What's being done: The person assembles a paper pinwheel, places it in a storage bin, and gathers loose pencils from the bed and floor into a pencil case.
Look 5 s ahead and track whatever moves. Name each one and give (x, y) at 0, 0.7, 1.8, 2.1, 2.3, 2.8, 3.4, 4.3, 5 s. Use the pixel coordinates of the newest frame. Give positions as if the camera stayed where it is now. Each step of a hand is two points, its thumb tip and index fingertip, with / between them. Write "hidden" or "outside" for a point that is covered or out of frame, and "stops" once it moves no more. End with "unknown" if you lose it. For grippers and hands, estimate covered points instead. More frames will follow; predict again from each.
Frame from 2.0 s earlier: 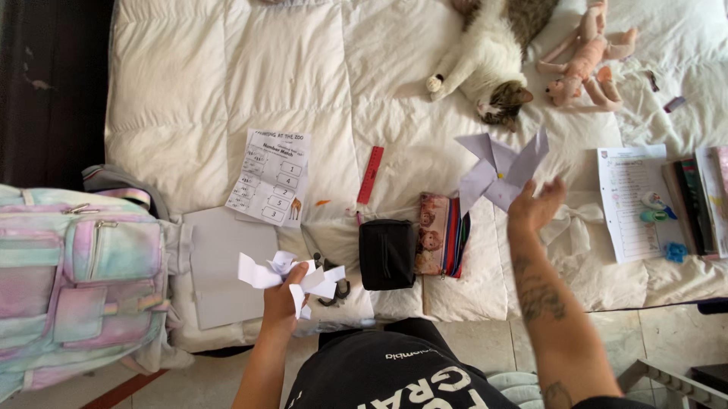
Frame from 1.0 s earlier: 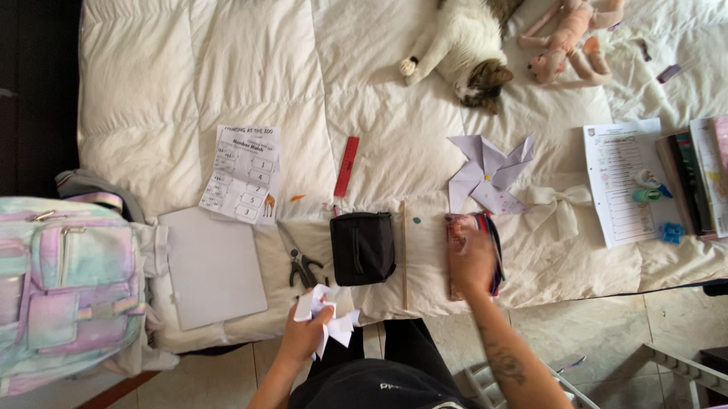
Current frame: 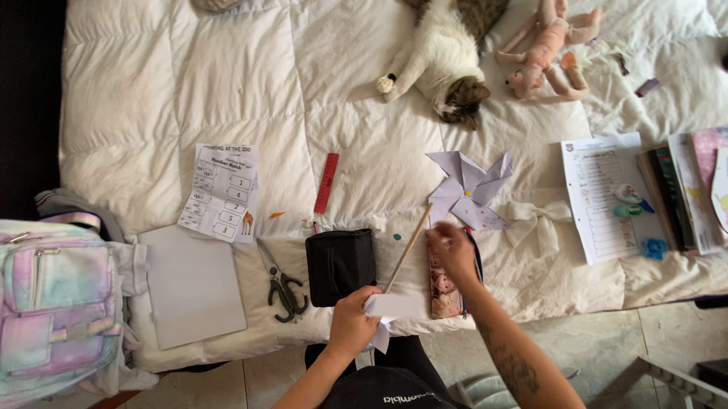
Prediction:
lavender paper pinwheel: (468, 192) (456, 190) outside outside outside outside outside outside (433, 399)
bunch of white paper scraps: (384, 315) (349, 307) (291, 356) (307, 381) outside (313, 399) (252, 295) (365, 346) (368, 345)
wooden stick: (407, 250) (358, 232) (415, 326) (420, 354) (430, 397) (433, 369) (499, 372) (421, 334) (414, 293)
left hand: (383, 306)/(382, 292) (344, 290)/(337, 276) (306, 354)/(330, 339) (322, 373)/(333, 360) (334, 393)/(344, 380) (330, 392)/(346, 373) (283, 300)/(293, 284) (399, 368)/(417, 353) (394, 363)/(406, 346)
right hand: (430, 236)/(438, 225) (454, 197)/(469, 200) outside outside outside outside outside outside outside/(417, 395)

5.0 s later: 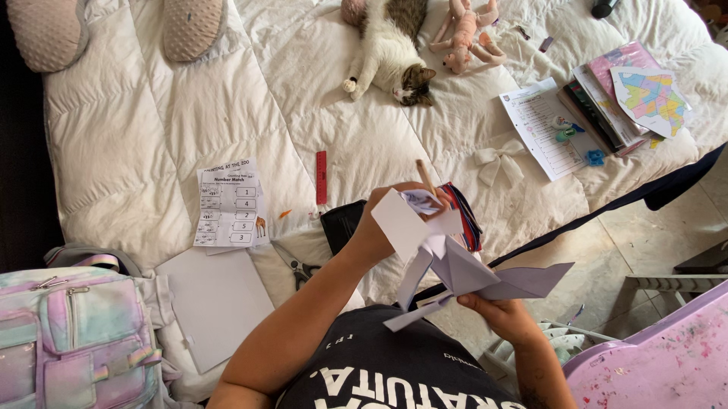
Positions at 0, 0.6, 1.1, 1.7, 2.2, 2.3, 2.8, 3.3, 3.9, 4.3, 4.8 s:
lavender paper pinwheel: (469, 279) (501, 313) (507, 317) (509, 315) (512, 316) (512, 318) (521, 323) (625, 268) outside outside outside
bunch of white paper scraps: (412, 212) (418, 257) (432, 288) (433, 291) (436, 295) (437, 297) (440, 305) (530, 274) outside outside outside
wooden stick: (430, 187) (450, 229) (476, 266) (477, 269) (481, 273) (481, 276) (472, 277) (477, 303) (718, 296) outside hidden
left hand: (435, 215)/(439, 202) (438, 252)/(450, 218) (452, 280)/(471, 254) (452, 281)/(471, 252) (455, 287)/(475, 255) (456, 289)/(477, 259) (456, 290)/(480, 266) (540, 281)/(560, 272) outside outside outside
right hand: (462, 297)/(455, 289) (511, 297)/(508, 288) (497, 300)/(499, 285) (500, 297)/(506, 278) (510, 300)/(508, 287) (516, 300)/(510, 290) (505, 297)/(512, 284) (618, 288)/(645, 266) outside outside outside

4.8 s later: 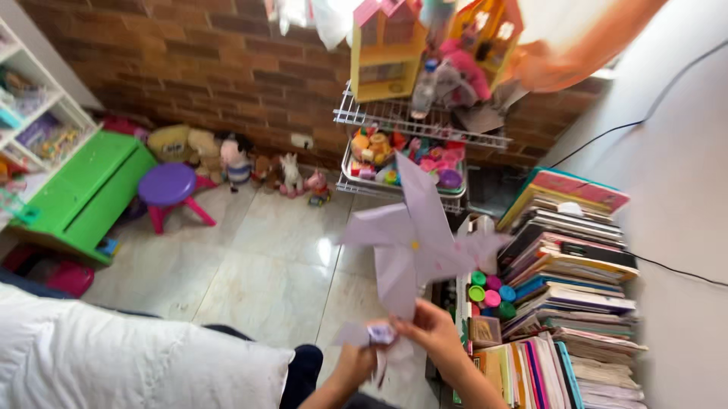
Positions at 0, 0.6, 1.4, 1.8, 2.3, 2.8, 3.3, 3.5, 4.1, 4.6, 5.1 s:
lavender paper pinwheel: (415, 244) (335, 102) (323, 21) outside outside outside outside outside stops
bunch of white paper scraps: (378, 337) (315, 150) (285, 18) outside outside outside outside outside outside outside outside
left hand: (387, 337)/(390, 329) (319, 151)/(322, 143) (309, 18)/(313, 16) outside outside outside outside outside outside outside outside
right hand: (398, 326)/(394, 308) (322, 129)/(324, 125) (314, 24)/(320, 21) outside outside outside outside outside outside outside outside

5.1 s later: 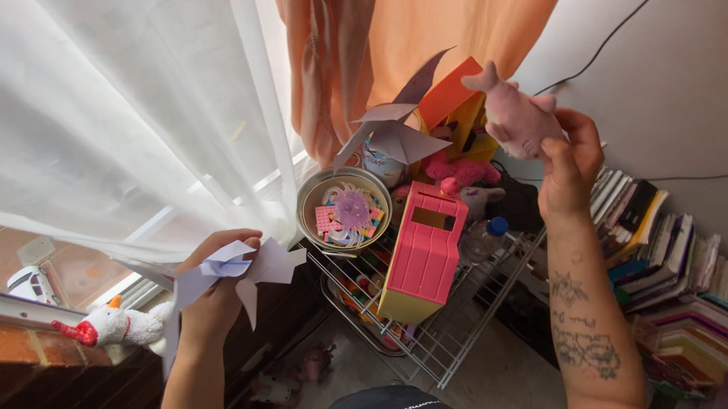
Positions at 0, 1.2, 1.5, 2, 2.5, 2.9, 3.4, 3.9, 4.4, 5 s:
bunch of white paper scraps: (233, 268) (430, 394) outside outside outside outside hidden hidden hidden hidden
pink plush shark: (519, 116) (452, 291) (452, 291) hidden hidden hidden hidden hidden hidden hidden
left hand: (255, 246)/(257, 237) (455, 399)/(477, 404) outside outside outside outside unknown
right hand: (547, 149)/(552, 121) (518, 391)/(527, 366) outside outside outside outside unknown

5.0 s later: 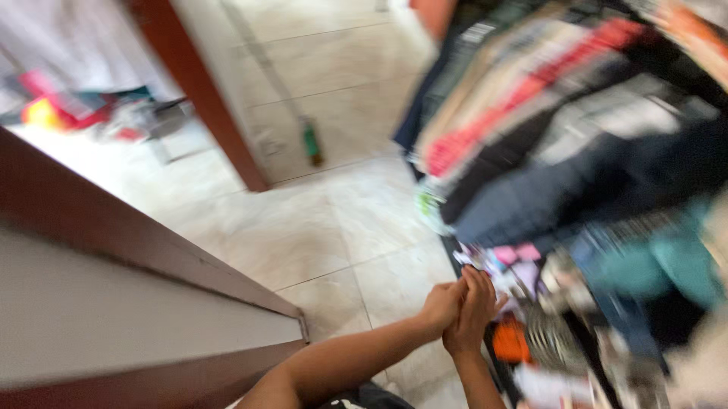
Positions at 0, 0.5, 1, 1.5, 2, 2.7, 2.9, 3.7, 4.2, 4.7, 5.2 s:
left hand: (463, 278)/(473, 297) (341, 128)/(346, 148) (265, 87)/(263, 109) (298, 137)/(299, 146) (345, 300)/(340, 299) outside outside outside outside unknown
right hand: (455, 294)/(466, 271) (402, 128)/(393, 137) (398, 73)/(399, 81) (299, 85)/(298, 94) (347, 283)/(345, 292) outside outside outside outside unknown

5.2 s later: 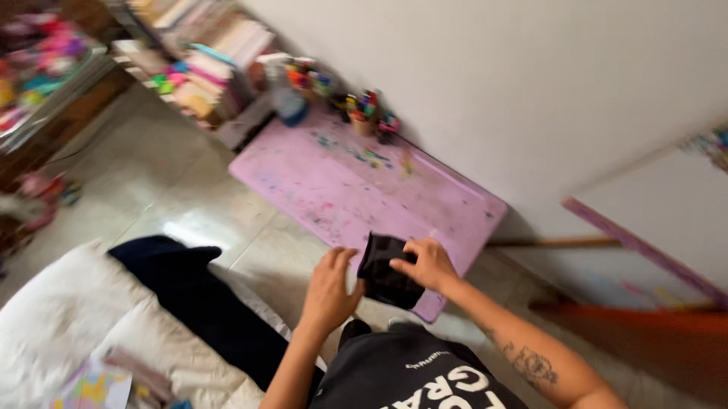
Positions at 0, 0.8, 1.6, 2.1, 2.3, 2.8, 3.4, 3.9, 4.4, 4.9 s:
cartoon pencil case with red zippers: outside outside outside outside outside outside outside outside (393, 350) (424, 265)
black zippered bag: (391, 270) (489, 205) hidden hidden hidden hidden hidden hidden (483, 210) (483, 210)
pink pencil: outside outside outside outside outside outside outside outside outside (317, 204)
left hand: (361, 294)/(358, 266) (355, 355)/(349, 334) outside outside outside outside outside outside outside (315, 214)/(312, 213)
right hand: (395, 267)/(407, 259) (485, 205)/(501, 185) outside outside outside outside outside outside (408, 360)/(410, 318) (423, 282)/(444, 258)

